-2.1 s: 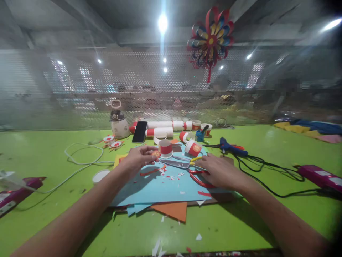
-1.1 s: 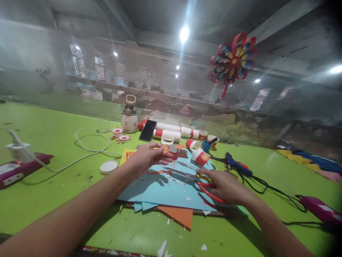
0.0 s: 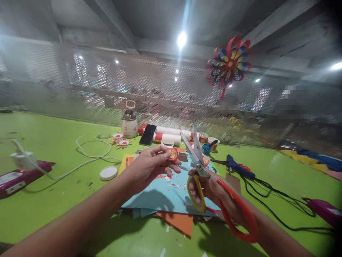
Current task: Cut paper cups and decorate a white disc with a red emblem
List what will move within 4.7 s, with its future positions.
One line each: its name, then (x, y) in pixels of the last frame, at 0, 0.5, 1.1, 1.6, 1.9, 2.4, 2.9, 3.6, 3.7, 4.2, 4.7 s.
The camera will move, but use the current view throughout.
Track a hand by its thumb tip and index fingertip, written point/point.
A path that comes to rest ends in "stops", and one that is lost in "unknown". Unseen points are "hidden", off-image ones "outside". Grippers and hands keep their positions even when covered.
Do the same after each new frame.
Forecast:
scissors with red and yellow handles: (202, 170) (191, 172) (193, 178) (203, 182) (199, 182) (197, 184) (197, 184) (196, 184) (196, 184) (196, 184) (194, 186)
red and gold paper emblem: (172, 154) (173, 159) (176, 160) (190, 157) (189, 161) (189, 164) (188, 163) (187, 164) stops
left hand: (176, 156)/(171, 158) (184, 164)/(176, 163) (181, 161)/(182, 168) (196, 157)/(195, 165) (196, 161)/(192, 165) (192, 163)/(189, 170) (195, 162)/(190, 170) (192, 163)/(188, 170) (192, 163)/(188, 169) (191, 162)/(189, 168) (189, 162)/(187, 167)
right hand: (207, 177)/(192, 185) (193, 176)/(189, 189) (199, 190)/(187, 193) (209, 198)/(188, 189) (211, 196)/(186, 195) (208, 199)/(183, 196) (204, 200)/(181, 190) (200, 199)/(180, 191) (205, 198)/(182, 190) (207, 197)/(183, 189) (201, 198)/(181, 193)

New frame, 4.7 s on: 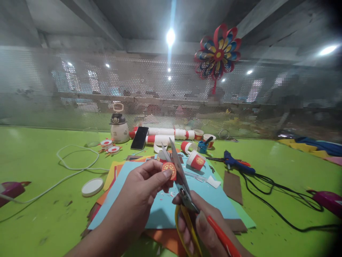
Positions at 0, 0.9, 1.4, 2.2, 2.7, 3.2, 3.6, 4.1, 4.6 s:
left hand: (174, 170)/(172, 176) (171, 168)/(170, 173) (170, 169)/(168, 175) (171, 168)/(170, 173) (170, 168)/(168, 174) (170, 168)/(168, 175) (169, 169)/(167, 174) (169, 169)/(166, 175) (168, 169)/(163, 174)
right hand: (191, 214)/(171, 204) (193, 207)/(173, 209) (194, 212)/(171, 206) (195, 206)/(171, 207) (195, 206)/(172, 209) (194, 205)/(174, 209) (194, 206)/(173, 211) (194, 205)/(173, 211) (196, 209)/(173, 211)

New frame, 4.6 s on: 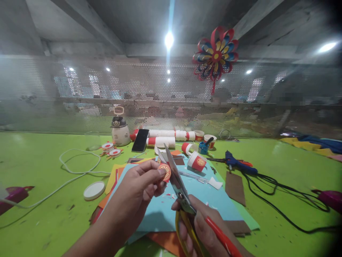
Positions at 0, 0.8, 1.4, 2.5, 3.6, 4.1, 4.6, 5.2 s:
right hand: (196, 211)/(174, 213) (195, 209)/(171, 207) (197, 214)/(174, 213) (191, 207)/(175, 216) (191, 206)/(173, 218) (189, 205)/(173, 219) (190, 201)/(175, 214) (195, 204)/(173, 212)

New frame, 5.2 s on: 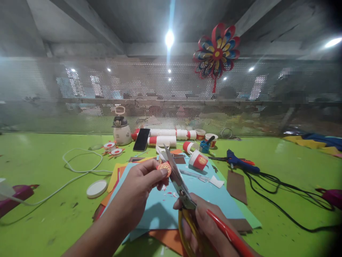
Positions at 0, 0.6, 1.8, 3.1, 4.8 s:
left hand: (170, 170)/(167, 179) (171, 170)/(169, 177) (170, 172)/(165, 181) (167, 171)/(162, 177) (167, 171)/(160, 177)
right hand: (196, 201)/(175, 210) (197, 200)/(175, 212) (195, 201)/(174, 211) (197, 205)/(174, 217) unknown

